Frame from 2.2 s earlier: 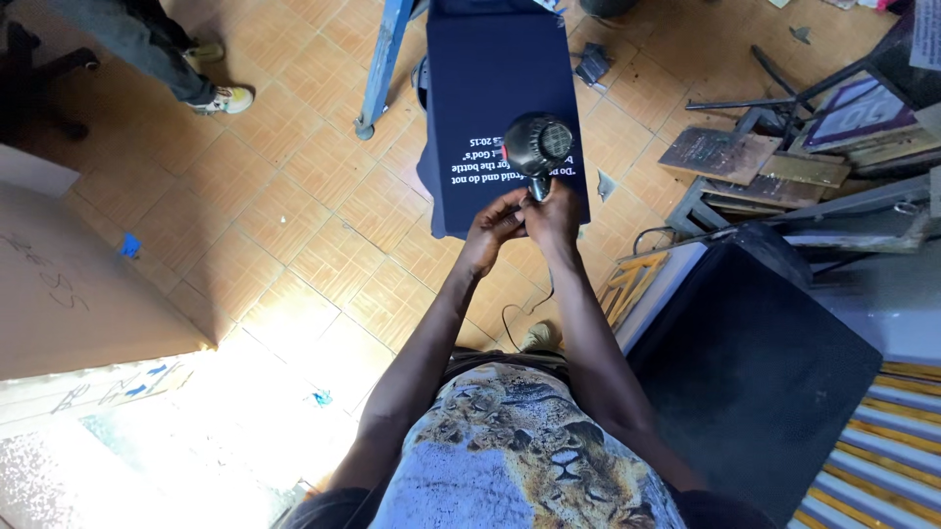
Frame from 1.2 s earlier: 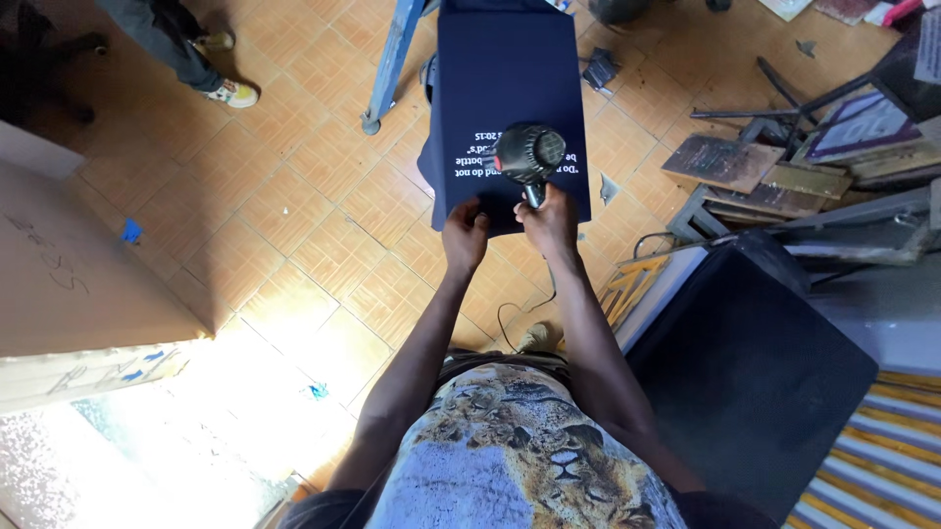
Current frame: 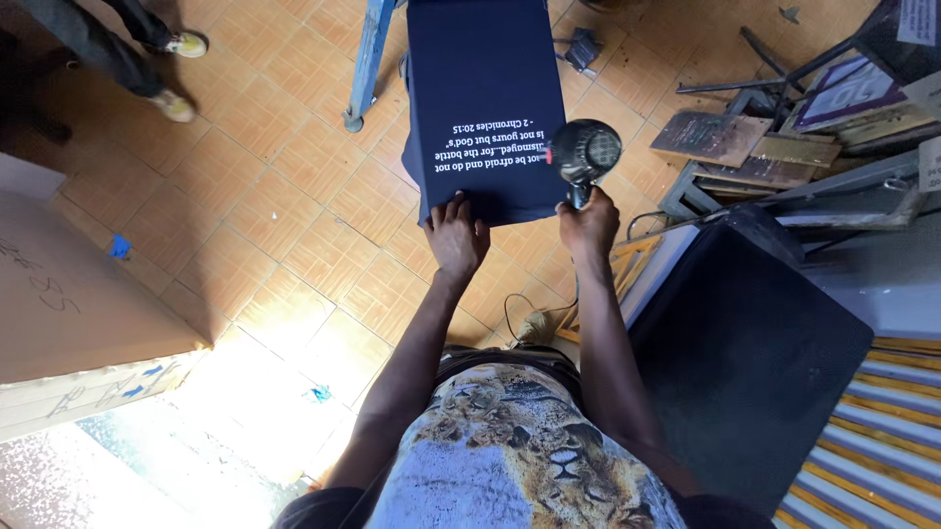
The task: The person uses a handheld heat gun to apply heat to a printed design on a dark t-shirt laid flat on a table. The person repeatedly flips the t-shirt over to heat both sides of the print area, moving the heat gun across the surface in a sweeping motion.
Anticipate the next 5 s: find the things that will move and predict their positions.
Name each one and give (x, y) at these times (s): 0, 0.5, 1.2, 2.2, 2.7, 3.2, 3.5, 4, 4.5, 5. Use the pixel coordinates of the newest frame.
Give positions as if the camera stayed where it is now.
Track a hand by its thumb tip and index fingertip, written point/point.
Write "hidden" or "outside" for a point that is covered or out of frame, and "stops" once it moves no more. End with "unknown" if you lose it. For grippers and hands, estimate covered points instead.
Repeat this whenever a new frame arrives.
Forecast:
black hair dryer (heat gun): (582, 156) (507, 156) (496, 172) (563, 140) (499, 146) (569, 127) (565, 133) (470, 153) (505, 183) (535, 199)
navy t-shirt with white text: (484, 109) (484, 109) (484, 109) (484, 109) (502, 107) (501, 105) (501, 105) (414, 107) (222, 32) (222, 32)
left hand: (481, 226)/(469, 206) (480, 227)/(469, 207) (471, 225)/(466, 219) (487, 234)/(478, 219) (492, 236)/(483, 224) (482, 229)/(470, 221) (459, 219)/(429, 202) (449, 212)/(445, 202) (469, 194)/(490, 199) (506, 198)/(520, 198)
right hand: (563, 206)/(574, 201) (503, 208)/(514, 202) (499, 220)/(510, 215) (550, 192)/(562, 187) (500, 198)/(510, 193) (542, 179)/(553, 174) (538, 189)/(548, 181) (466, 203)/(472, 193) (489, 225)/(496, 209) (509, 228)/(516, 218)

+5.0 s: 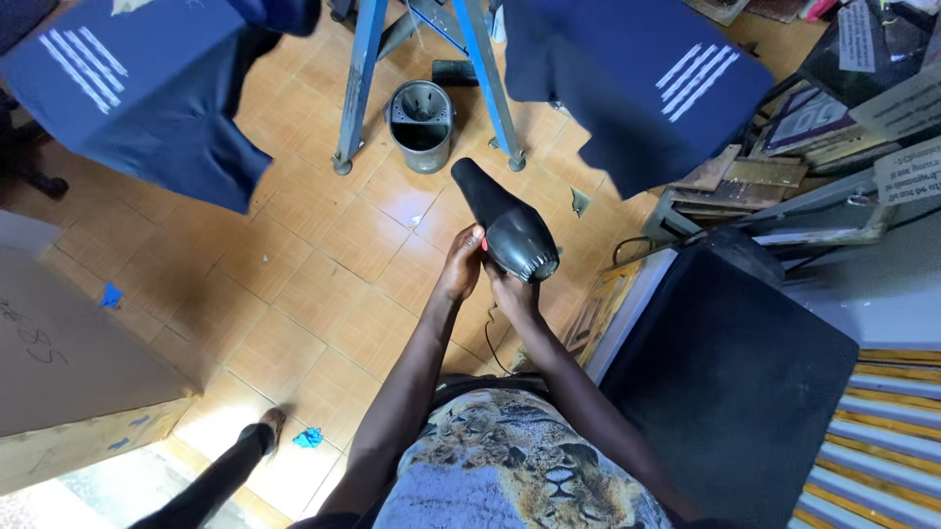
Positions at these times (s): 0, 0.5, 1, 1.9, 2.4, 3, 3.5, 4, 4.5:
black hair dryer (heat gun): (510, 229) (523, 226) (559, 200) (537, 190) (478, 195) (428, 191) (501, 189) (564, 189) (529, 172)
left hand: (482, 230)/(496, 230) (495, 214)/(514, 223) (524, 228)/(525, 217) (510, 246)/(499, 232) (471, 249)/(474, 238) (434, 246)/(436, 233) (482, 247)/(476, 223) (493, 276)/(478, 246) (490, 280)/(473, 246)
right hand: (487, 258)/(493, 248) (492, 258)/(500, 251) (534, 240)/(542, 239) (524, 235)/(529, 228) (474, 236)/(484, 229) (431, 232)/(437, 225) (486, 227)/(493, 220) (532, 228)/(540, 222) (503, 215)/(509, 208)

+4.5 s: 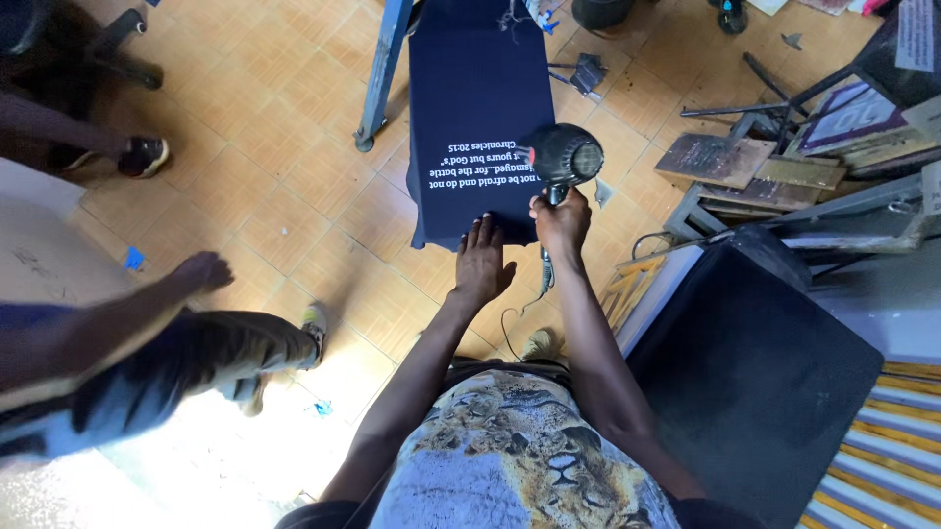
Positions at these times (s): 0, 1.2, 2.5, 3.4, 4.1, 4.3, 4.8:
black hair dryer (heat gun): (563, 159) (500, 150) (510, 168) (560, 168) (571, 184) (513, 182) (528, 184)
left hand: (514, 267)/(499, 232) (492, 248)/(480, 208) (499, 248)/(491, 214) (496, 245)/(485, 215) (497, 248)/(486, 223) (488, 247)/(485, 230) (477, 228)/(446, 199)
right hand: (533, 201)/(539, 195) (476, 192)/(482, 189) (490, 206)/(501, 200) (532, 212)/(537, 207) (542, 230)/(547, 221) (501, 228)/(504, 218) (514, 229)/(519, 219)

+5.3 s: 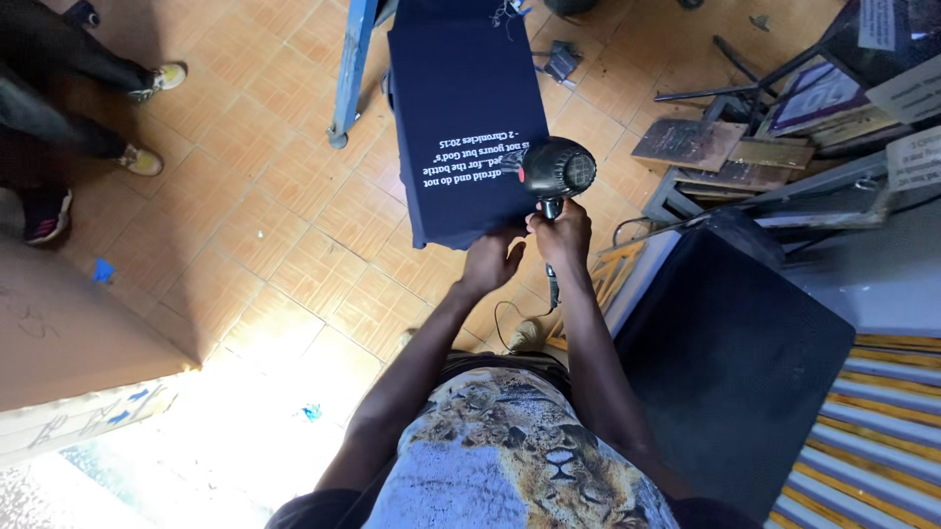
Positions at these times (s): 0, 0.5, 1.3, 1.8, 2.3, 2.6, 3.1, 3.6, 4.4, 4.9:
black hair dryer (heat gun): (556, 173) (488, 185) (529, 191) (499, 212) (542, 206) (513, 202) (513, 202) (504, 198) (540, 186) (519, 198)
navy t-shirt with white text: (469, 123) (475, 119) (488, 113) stops
left hand: (524, 244)/(530, 238) (489, 238)/(491, 242) (508, 220)/(514, 217) (471, 214)/(485, 198) (512, 192)/(524, 185) (497, 205)/(512, 204) (489, 197)/(498, 182) (483, 202)/(499, 193) (519, 185)/(534, 182) (504, 208)/(521, 207)
right hand: (530, 217)/(536, 209) (492, 225)/(493, 218) (507, 229)/(518, 222) (495, 247)/(504, 228) (523, 244)/(538, 223) (501, 249)/(509, 226) (537, 234)/(539, 247) (498, 244)/(508, 209) (522, 224)/(524, 209) (510, 229)/(511, 231)

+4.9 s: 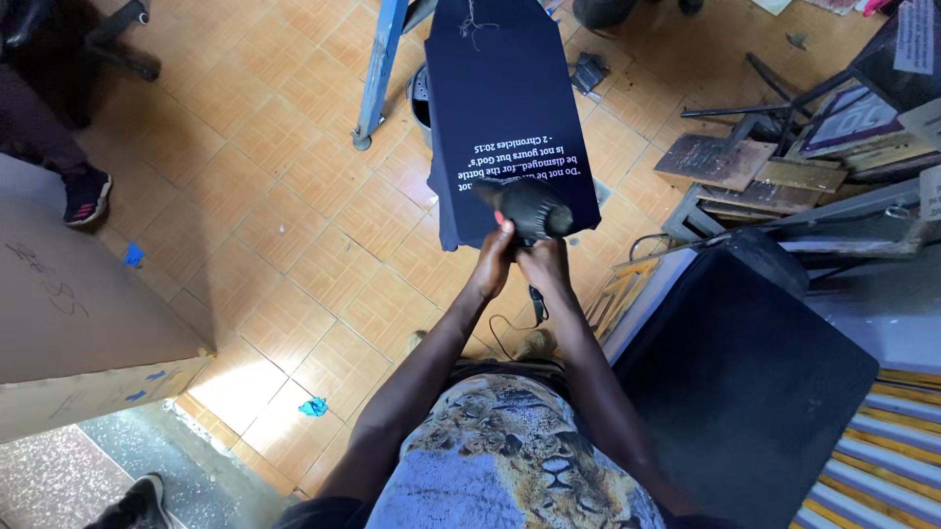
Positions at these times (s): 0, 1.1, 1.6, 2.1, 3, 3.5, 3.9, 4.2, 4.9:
black hair dryer (heat gun): (529, 210) (509, 190) (572, 200) (553, 205) (528, 234) (531, 236) (546, 238) (569, 236) (608, 197)
navy t-shirt with white text: (507, 125) (507, 125) (481, 125) (463, 127) (223, 55) (223, 55) (223, 55) (223, 55) hidden
navy t-shirt with white text: hidden hidden hidden hidden (708, 30) (708, 30) (708, 30) (708, 30) (501, 137)
left hand: (514, 219)/(531, 218) (482, 210)/(491, 204) (505, 224)/(490, 213) (507, 240)/(488, 220) (494, 214)/(508, 225) (509, 210)/(524, 209) (520, 212)/(533, 205) (538, 206)/(553, 214) (506, 263)/(495, 229)
right hand: (519, 240)/(520, 242) (497, 220)/(503, 204) (550, 229)/(555, 228) (533, 233)/(545, 223) (503, 264)/(506, 256) (513, 253)/(522, 245) (539, 249)/(551, 239) (554, 248)/(568, 239) (574, 229)/(570, 229)

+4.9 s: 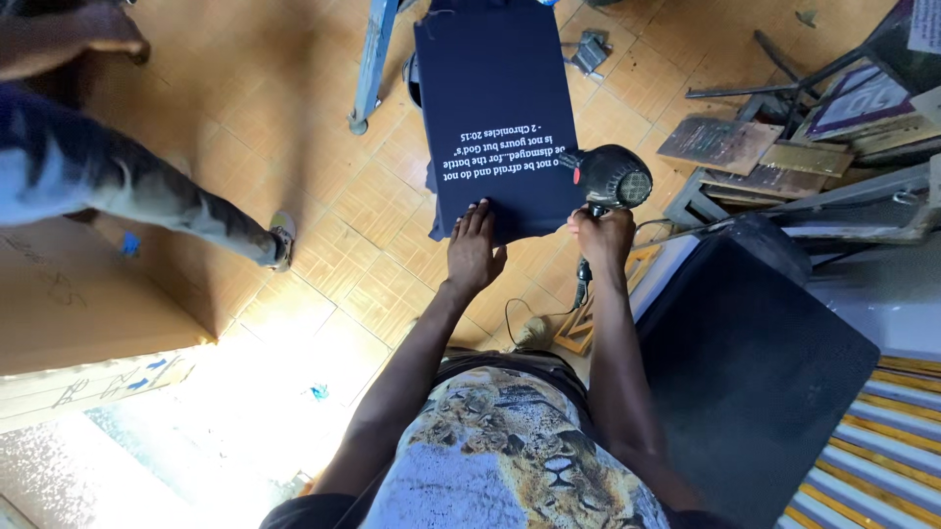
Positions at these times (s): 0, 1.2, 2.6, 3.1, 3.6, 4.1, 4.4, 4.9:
black hair dryer (heat gun): (609, 182) (497, 183) (563, 172) (586, 167) (543, 157) (474, 163) (479, 158) (536, 143)
navy t-shirt with white text: (497, 121) (474, 123) stops
left hand: (505, 250)/(493, 216) (469, 256)/(453, 229) (474, 246)/(458, 230) (477, 243)/(463, 228) (477, 244)/(462, 229) (477, 246)/(466, 233) (476, 246)/(470, 232) (475, 246)/(467, 224)
right hand: (574, 215)/(570, 215) (483, 226)/(483, 233) (531, 208)/(528, 212) (551, 201)/(548, 206) (513, 192)/(510, 201) (460, 199)/(458, 208) (458, 191)/(458, 202) (498, 173)/(499, 180)

